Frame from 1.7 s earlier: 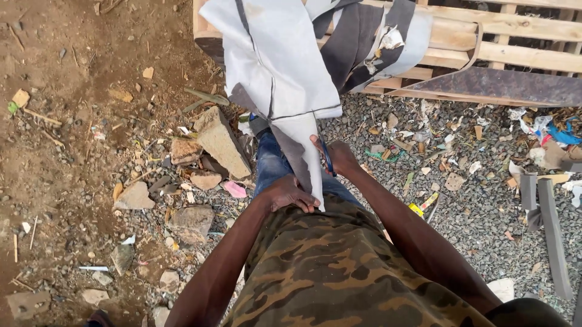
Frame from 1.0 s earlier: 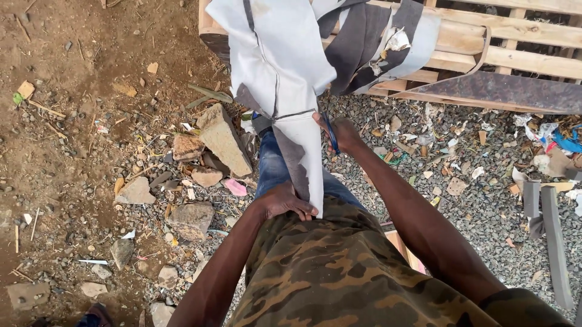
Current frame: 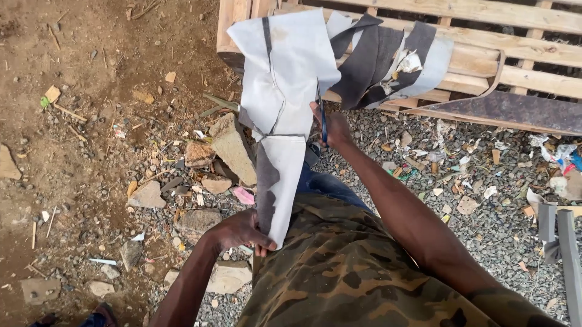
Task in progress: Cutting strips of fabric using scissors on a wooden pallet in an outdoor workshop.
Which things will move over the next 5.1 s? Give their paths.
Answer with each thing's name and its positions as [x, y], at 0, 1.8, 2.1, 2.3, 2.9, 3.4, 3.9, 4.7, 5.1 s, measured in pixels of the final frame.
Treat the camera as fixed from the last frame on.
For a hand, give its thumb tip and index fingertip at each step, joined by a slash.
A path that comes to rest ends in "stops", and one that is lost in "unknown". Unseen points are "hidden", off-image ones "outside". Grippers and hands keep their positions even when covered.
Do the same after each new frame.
blue-handled scissors: [322, 116] [318, 49] [323, 32] outside outside [346, 66] [399, 0] [324, 69] [288, 112]
large white and grey fabric piece: [284, 104] hidden hidden [290, 79] [295, 60] [281, 38] [291, 49] outside [293, 27]
right hand: [311, 104]/[319, 131] [302, 28]/[315, 62] [307, 9]/[317, 44] outside/[322, 11] outside/[335, 17] [318, 93]/[332, 91] [351, 57]/[371, 39] [304, 75]/[319, 73] [280, 124]/[294, 122]

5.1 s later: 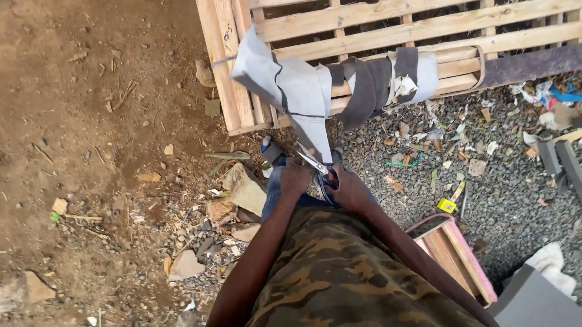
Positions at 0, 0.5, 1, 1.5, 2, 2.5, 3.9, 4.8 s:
blue-handled scissors: [322, 173] [350, 182] [372, 225] [361, 211] [352, 204] [343, 197] [319, 162] [320, 142]
large white and grey fabric piece: [298, 95] [298, 106] [303, 111] [308, 117] [306, 117] [303, 113] [294, 115] [294, 121]
left hand: [302, 160]/[303, 166] [307, 157]/[303, 159] [332, 173]/[319, 168] [331, 184]/[318, 177] [329, 186]/[321, 181] [324, 188]/[318, 177] [316, 199]/[316, 202] [317, 217]/[298, 201]
right hand: [319, 186]/[330, 180] [349, 193]/[353, 190] [366, 221]/[370, 239] [350, 205]/[361, 223] [341, 199]/[353, 217] [331, 189]/[342, 208] [305, 152]/[319, 179] [308, 132]/[317, 154]

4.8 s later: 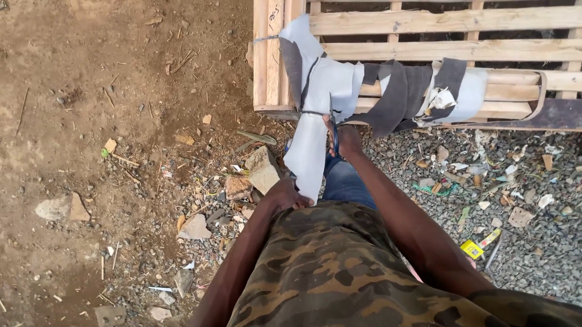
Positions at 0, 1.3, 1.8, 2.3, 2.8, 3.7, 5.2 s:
blue-handled scissors: [334, 130] [333, 113] [338, 113] [352, 103] [359, 87] [368, 54] [412, 138]
large white and grey fabric piece: [316, 104] [298, 134] [295, 143] [298, 150] [299, 151] [308, 122] [346, 52]
white fabric strip: hidden hidden hidden hidden [346, 96] [351, 89] [334, 93]
left hand: [312, 203]/[301, 185] [274, 247]/[271, 239] [254, 262]/[249, 251] [247, 273]/[244, 264] [251, 272]/[240, 253] [301, 206]/[295, 210] [303, 43]/[317, 26]
right hand: [324, 116]/[329, 142] [326, 101]/[331, 130] [331, 102]/[327, 123] [348, 86]/[343, 113] [348, 71]/[353, 96] [355, 64]/[360, 84] [383, 138]/[404, 139]

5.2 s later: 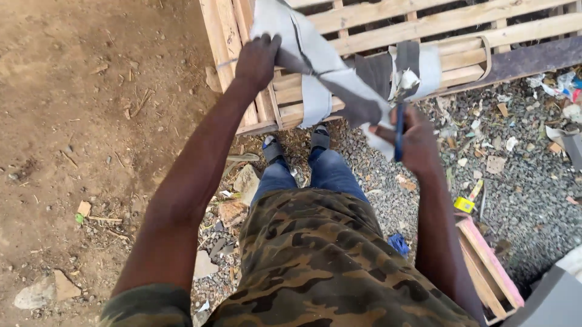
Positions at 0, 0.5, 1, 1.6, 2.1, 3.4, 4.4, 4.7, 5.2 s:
blue-handled scissors: [399, 123] [356, 169] [363, 175] [365, 217] [360, 211] [348, 200] [341, 185] [334, 182] [331, 169]
large white and grey fabric piece: [314, 59] [302, 108] [307, 115] [305, 115] [306, 109] [310, 119] [311, 122] [307, 120] [304, 114]
left hand: [267, 59]/[276, 41] [291, 165]/[281, 177] [330, 174]/[324, 171] [330, 176]/[327, 173] [332, 172]/[327, 173] [330, 181]/[328, 181] [330, 186]/[324, 187] [325, 190]/[321, 193] [327, 201]/[319, 202]
right hand: [373, 130]/[392, 125] [336, 185]/[356, 184] [360, 188]/[372, 188] [360, 210]/[361, 236] [358, 203]/[357, 233] [341, 195]/[346, 219] [330, 178]/[338, 203] [323, 175]/[332, 200] [320, 159]/[328, 187]

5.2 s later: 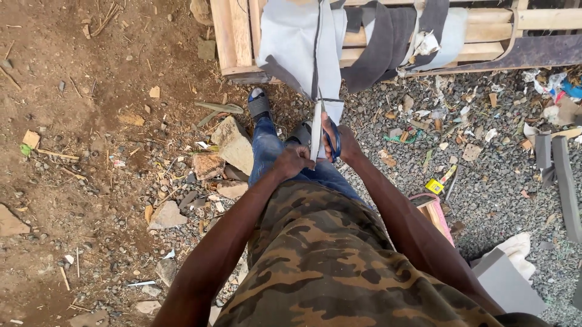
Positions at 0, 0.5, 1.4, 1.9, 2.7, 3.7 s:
blue-handled scissors: [330, 127] [320, 112] [321, 88] [320, 76] [321, 56] [317, 31]
large white and grey fabric piece: [307, 59] [300, 55] [297, 53] [297, 66] [303, 73] [313, 98]
left hand: [316, 162]/[308, 162] [308, 168]/[304, 167] [310, 179]/[304, 174] [311, 187]/[308, 183] [313, 204]/[315, 203] [330, 223]/[329, 227]
right hand: [321, 114]/[323, 147] [311, 101]/[315, 133] [308, 72]/[313, 107] [309, 57]/[313, 92] [307, 40]/[321, 74] [301, 11]/[315, 47]

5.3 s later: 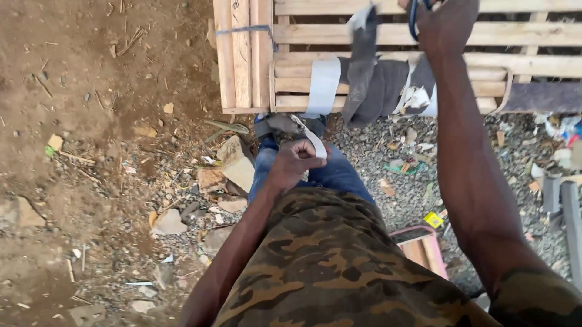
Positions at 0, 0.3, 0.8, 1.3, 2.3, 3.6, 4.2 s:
blue-handled scissors: hidden [334, 140] [356, 138] [360, 146] [340, 168] [465, 94] [505, 73]
large white and grey fabric piece: [305, 134] [318, 134] [332, 143] [265, 159] [226, 161] hidden hidden
left hand: [331, 157]/[319, 157] [363, 179]/[355, 172] [324, 127]/[314, 134] [262, 163]/[258, 163] [219, 171]/[215, 167] [481, 93]/[485, 63] [507, 92]/[505, 65]

